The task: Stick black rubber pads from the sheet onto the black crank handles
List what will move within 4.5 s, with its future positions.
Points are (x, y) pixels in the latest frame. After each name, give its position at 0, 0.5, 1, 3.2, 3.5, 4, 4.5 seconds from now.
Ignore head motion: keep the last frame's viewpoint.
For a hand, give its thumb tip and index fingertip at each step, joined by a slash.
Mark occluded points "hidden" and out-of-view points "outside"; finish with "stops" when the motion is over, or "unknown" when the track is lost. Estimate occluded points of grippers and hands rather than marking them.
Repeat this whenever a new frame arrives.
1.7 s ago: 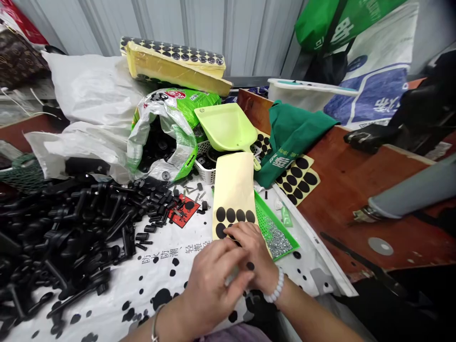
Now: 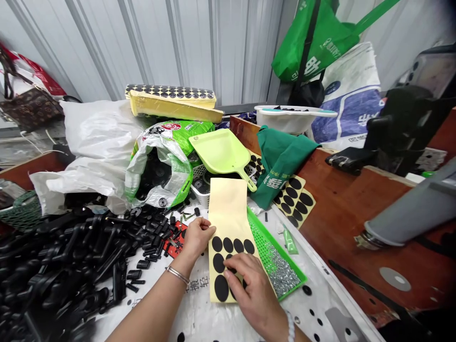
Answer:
yellow sheet of black pads: (229, 237) (228, 237) (221, 237) (216, 233) stops
black crank handle: hidden hidden hidden (150, 280) (186, 306) (188, 311) (185, 312)
black oval rubber pad: (222, 288) (222, 287) (218, 288) hidden (210, 294) (203, 301) (201, 301)
left hand: (212, 221)/(212, 220) (214, 242)/(212, 252) (219, 268)/(216, 285) (151, 276)/(157, 255) (192, 302)/(196, 276) (196, 321)/(202, 277) (197, 320)/(201, 279)
right hand: (230, 270)/(223, 268) (229, 269)/(223, 267) (225, 278)/(216, 278) unknown

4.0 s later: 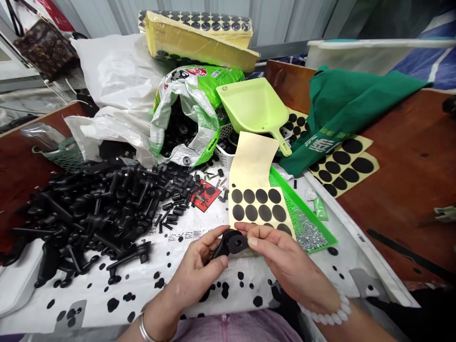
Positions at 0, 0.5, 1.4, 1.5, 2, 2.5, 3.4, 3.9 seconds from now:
black crank handle: (224, 248) (222, 249) (224, 244) (223, 245) (220, 248) (217, 262) (190, 232) (190, 232)
black oval rubber pad: (237, 243) (234, 243) (230, 241) (230, 241) (227, 242) (225, 250) hidden hidden
left hand: (231, 257)/(233, 226) (231, 256)/(232, 227) (227, 243)/(229, 230) (227, 243)/(228, 230) (225, 246)/(224, 231) (223, 240)/(226, 238) (230, 241)/(222, 218) (262, 230)/(258, 226)
right hand: (248, 236)/(248, 246) (243, 236)/(240, 242) (239, 235)/(238, 243) (238, 235)/(238, 243) (237, 239)/(238, 239) (228, 240)/(227, 241) (273, 226)/(265, 220) (265, 227)/(256, 221)

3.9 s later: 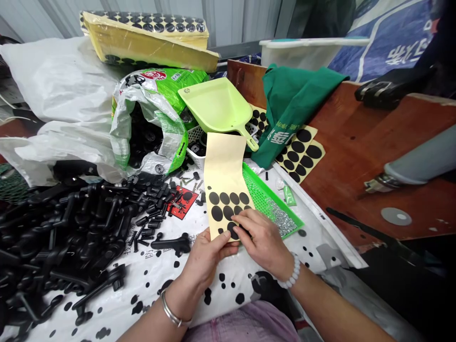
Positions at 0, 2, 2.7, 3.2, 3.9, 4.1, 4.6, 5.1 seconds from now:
yellow sheet of black pads: (226, 188) (204, 204) stops
black oval rubber pad: (233, 230) (201, 239) (204, 243) (187, 252) (188, 248) (188, 246) (189, 246) (184, 248)
left hand: (233, 228)/(232, 225) (182, 271)/(177, 258) (190, 256)/(188, 234) (189, 268)/(188, 232) (188, 255)/(190, 233) (188, 252)/(190, 233) (188, 251)/(190, 235) (180, 245)/(187, 239)
right hand: (238, 225)/(229, 220) (206, 259)/(212, 241) (212, 234)/(215, 243) (194, 241)/(199, 253) (194, 238)/(195, 246) (193, 239)/(197, 247) (198, 238)/(200, 235) (186, 252)/(183, 246)

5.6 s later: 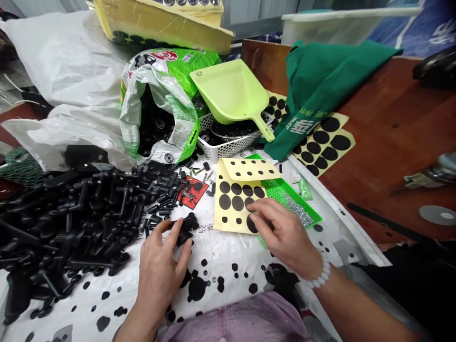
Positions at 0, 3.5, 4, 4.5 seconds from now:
black crank handle: (182, 231) (171, 244) stops
black crank handle: hidden (181, 263) (191, 262) (191, 269)
black oval rubber pad: (253, 223) (226, 250) (210, 258) (210, 255)
left hand: (187, 240)/(181, 220) (197, 261)/(199, 236) (206, 270)/(210, 234) (212, 275)/(210, 231)
right hand: (253, 216)/(244, 211) (233, 243)/(216, 233) (216, 250)/(213, 253) (216, 249)/(221, 259)

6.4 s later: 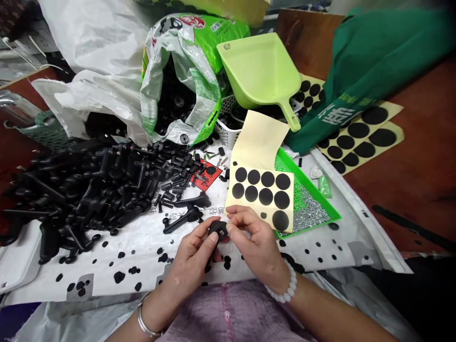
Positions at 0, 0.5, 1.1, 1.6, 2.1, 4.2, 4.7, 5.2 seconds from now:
yellow sheet of black pads: (261, 171) (261, 171) (261, 171) (261, 171) (256, 175) (241, 174) stops
black crank handle: (213, 237) (213, 245) (193, 233) (194, 215) (199, 229) (199, 229) (199, 229) hidden
black crank handle: hidden hidden hidden hidden hidden (123, 220) (152, 214) (202, 225)
black oval rubber pad: (219, 229) (219, 236) (199, 230) (203, 207) hidden hidden hidden hidden
black oval rubber pad: (280, 220) (280, 220) (280, 220) (280, 220) (272, 227) hidden (244, 243) (216, 224)
left hand: (221, 231)/(221, 218) (218, 233)/(223, 228) (210, 233)/(202, 217) (200, 216)/(188, 191) (264, 227)/(274, 241) (135, 217)/(134, 212) (150, 214)/(152, 206) (210, 235)/(209, 208)
right hand: (230, 224)/(230, 231) (220, 227)/(228, 235) (269, 243)/(264, 234) (292, 221)/(293, 209) (283, 223)/(285, 220) unknown

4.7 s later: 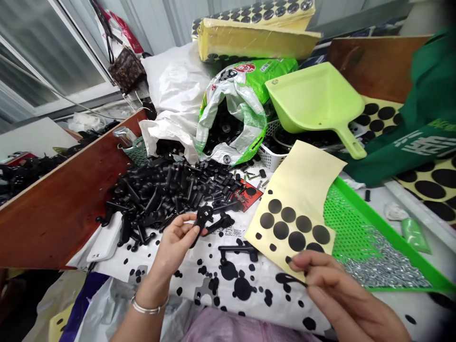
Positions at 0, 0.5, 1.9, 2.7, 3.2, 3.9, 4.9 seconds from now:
black crank handle: (199, 225) (246, 247) (244, 249) (244, 248) (243, 247) (246, 247) (249, 263)
black oval rubber pad: (294, 279) (264, 249) (260, 245) (258, 242) (257, 241) (256, 242) (259, 255)
left hand: (198, 225)/(198, 218) (255, 259)/(253, 230) (252, 255)/(249, 226) (253, 255)/(250, 226) (251, 249)/(250, 228) (252, 249)/(249, 230) (251, 252)/(253, 243)
right hand: (310, 286)/(309, 294) (275, 240)/(274, 250) (271, 237)/(272, 247) (269, 234)/(269, 245) (267, 236)/(268, 246) (268, 239)/(266, 244) (273, 252)/(262, 253)

